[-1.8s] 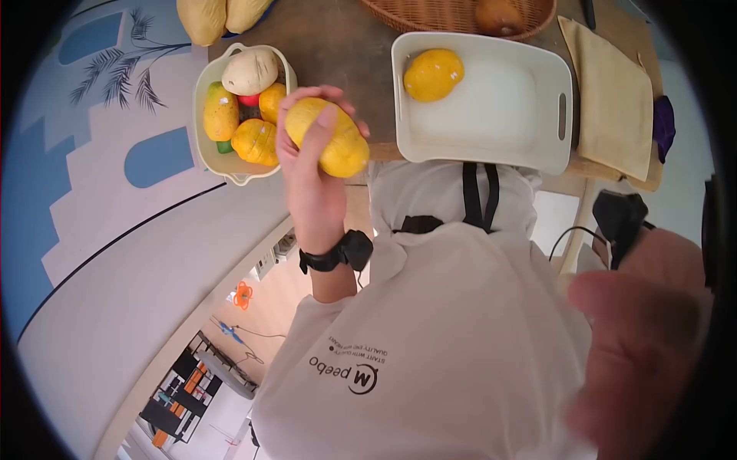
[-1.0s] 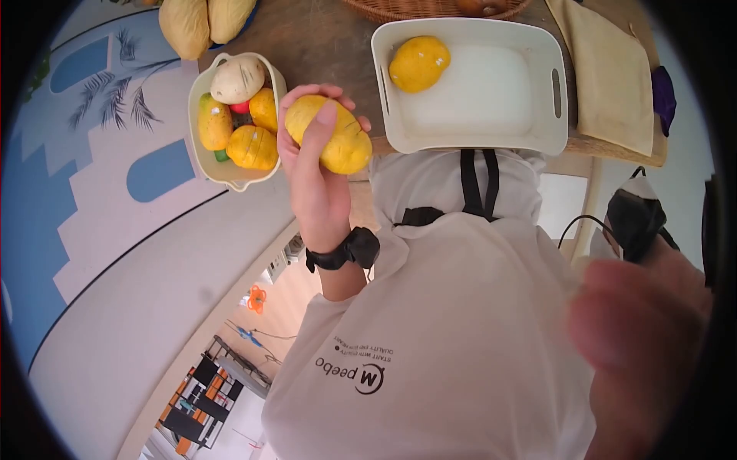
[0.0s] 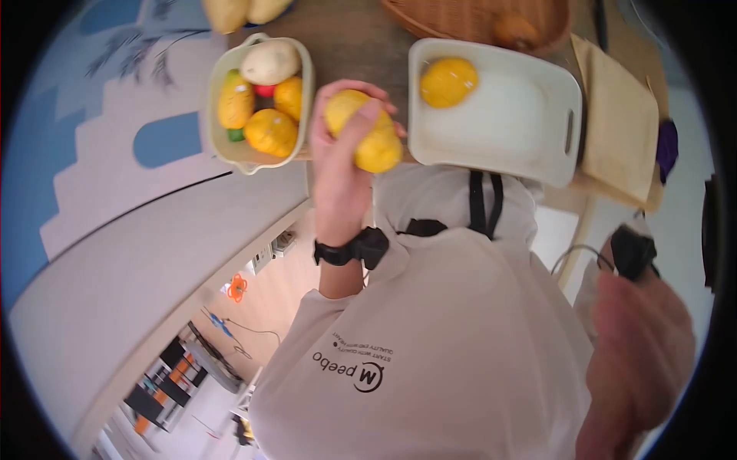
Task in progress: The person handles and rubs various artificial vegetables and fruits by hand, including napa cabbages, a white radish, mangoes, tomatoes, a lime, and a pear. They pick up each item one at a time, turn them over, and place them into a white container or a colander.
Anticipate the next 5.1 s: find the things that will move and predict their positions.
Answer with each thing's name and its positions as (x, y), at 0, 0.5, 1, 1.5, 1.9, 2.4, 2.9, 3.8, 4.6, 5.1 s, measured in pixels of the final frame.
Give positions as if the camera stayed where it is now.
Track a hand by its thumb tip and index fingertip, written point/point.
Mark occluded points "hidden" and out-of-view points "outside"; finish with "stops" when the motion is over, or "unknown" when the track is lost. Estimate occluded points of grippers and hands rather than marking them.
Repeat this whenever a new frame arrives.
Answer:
yellow mango: (363, 131) (249, 133) (202, 137) (223, 144) (222, 145) (228, 143) stops
yellow mango: (448, 82) (448, 82) (448, 82) (448, 82) (449, 97) (467, 120) (510, 153) (514, 149) (491, 154) (501, 148)
left hand: (374, 105)/(363, 87) (240, 113)/(233, 98) (212, 125)/(192, 124) (202, 129)/(195, 131) (204, 133)/(204, 131) (205, 130)/(194, 128) (482, 104)/(512, 109) (482, 116)/(509, 121) (473, 110)/(508, 105) (465, 103)/(503, 103)
right hand: (519, 435)/(550, 398) (507, 198)/(495, 166) (482, 156)/(468, 99) (465, 126)/(450, 64) (452, 123)/(428, 72) (476, 144)/(455, 96) (495, 168)/(516, 120) (520, 129)/(520, 118) (496, 134)/(495, 125) (500, 148)/(504, 125)

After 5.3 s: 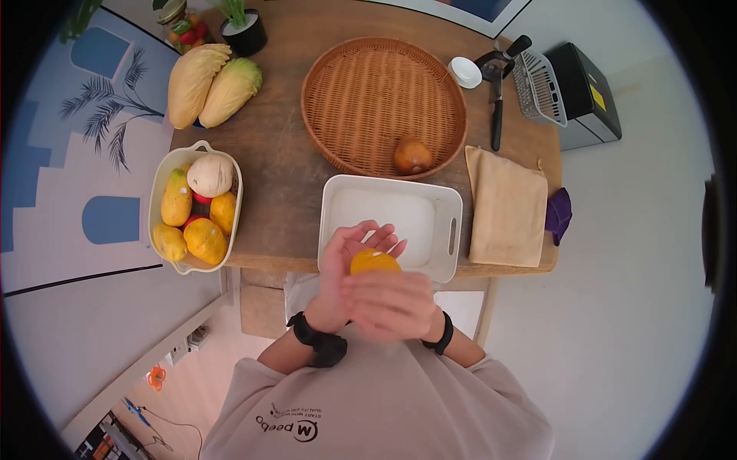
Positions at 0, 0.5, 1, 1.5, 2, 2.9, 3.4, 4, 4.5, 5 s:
yellow mango: (375, 267) (368, 245) (381, 252) (375, 250) (384, 244) (379, 246) (367, 239) (363, 246) (367, 267) (366, 261)
left hand: (355, 227)/(376, 225) (354, 220)/(385, 221) (352, 219)/(388, 218) (357, 223)/(393, 220) (356, 218)/(389, 216) (348, 216)/(382, 213) (346, 226)/(371, 216) (347, 228)/(379, 216) (359, 234)/(388, 236) (352, 227)/(371, 230)
right hand: (360, 304)/(358, 294) (362, 273)/(358, 255) (371, 257)/(372, 235) (355, 284)/(349, 269) (383, 246)/(386, 227) (369, 262)/(370, 236) (358, 271)/(353, 255) (358, 260)/(355, 243) (350, 269)/(349, 249) (347, 323)/(342, 301)

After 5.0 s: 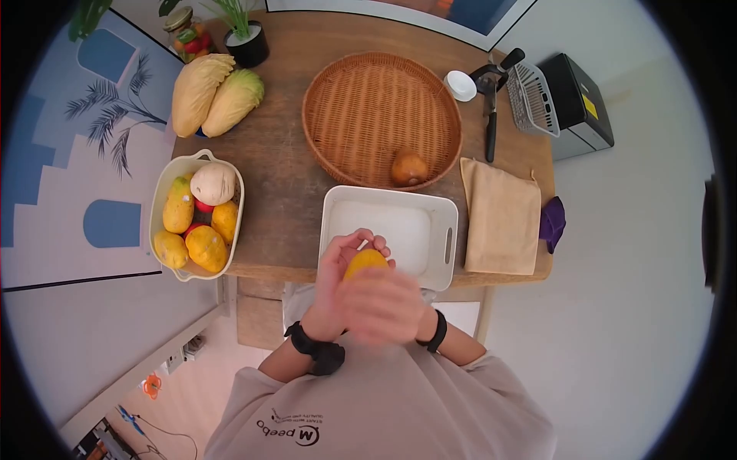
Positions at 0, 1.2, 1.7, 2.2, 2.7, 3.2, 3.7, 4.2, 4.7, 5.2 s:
yellow mango: (366, 268) (359, 280) (381, 275) (375, 269) (370, 285) (154, 176) (159, 190) stops
left hand: (353, 236)/(371, 239) (351, 244)/(376, 235) (357, 248)/(384, 242) (364, 243)/(391, 249) (348, 257)/(376, 252) (159, 172)/(148, 157) (161, 166)/(163, 160) (103, 215)/(93, 199) (288, 335)/(282, 326) (295, 327)/(285, 318)
right hand: (348, 329)/(344, 307) (349, 298)/(343, 272) (369, 274)/(371, 251) (358, 306)/(346, 301) (393, 274)/(400, 231) (390, 272)/(391, 248) (407, 293)/(412, 274) (444, 334)/(444, 327) (420, 329)/(421, 318) (418, 340)/(426, 320)

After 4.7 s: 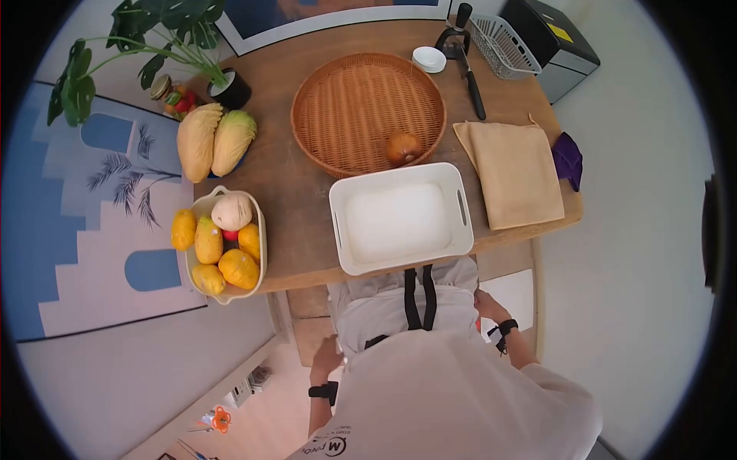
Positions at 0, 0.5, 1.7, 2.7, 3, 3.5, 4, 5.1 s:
brown pear: (403, 148) (403, 148) (403, 148) (392, 146) (392, 141) (431, 216) (433, 220) (400, 272)
left hand: (340, 342)/(334, 335) (347, 334)/(336, 327) (330, 318)/(327, 316) (320, 319)/(322, 313) (317, 301)/(315, 290) (342, 246)/(338, 223) (356, 247)/(346, 222) (373, 242)/(395, 237)
right hand: (470, 307)/(469, 296) (474, 320)/(478, 299) (476, 285)/(473, 279) (384, 156)/(382, 137) (385, 149)/(385, 130) (431, 228)/(430, 198) (434, 242)/(432, 200) (384, 263)/(385, 250)

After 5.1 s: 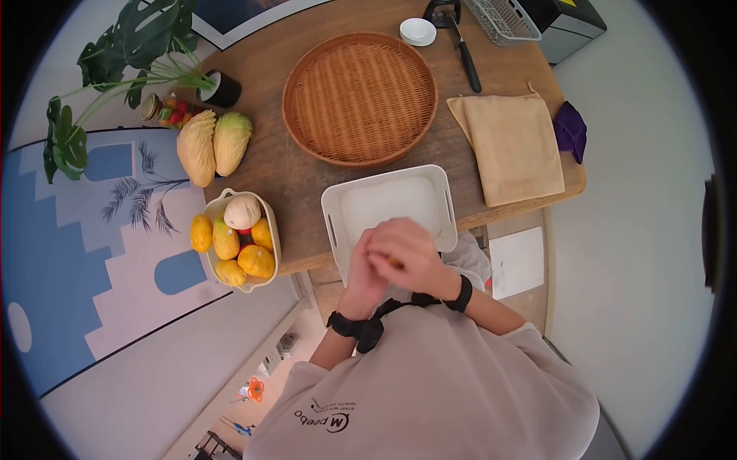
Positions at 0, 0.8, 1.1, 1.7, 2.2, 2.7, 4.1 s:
brown pear: (394, 260) hidden hidden (375, 237) (378, 256) hidden hidden
left hand: (370, 231)/(389, 225) (378, 233)/(398, 226) (369, 233)/(392, 220) (369, 219)/(393, 210) (369, 238)/(383, 227) (377, 221)/(397, 216) (374, 217)/(397, 206)
right hand: (376, 258)/(377, 247) (371, 271)/(368, 255) (373, 262)/(366, 247) (386, 261)/(380, 244) (379, 263)/(371, 242) (376, 268)/(369, 258) (374, 278)/(369, 269)

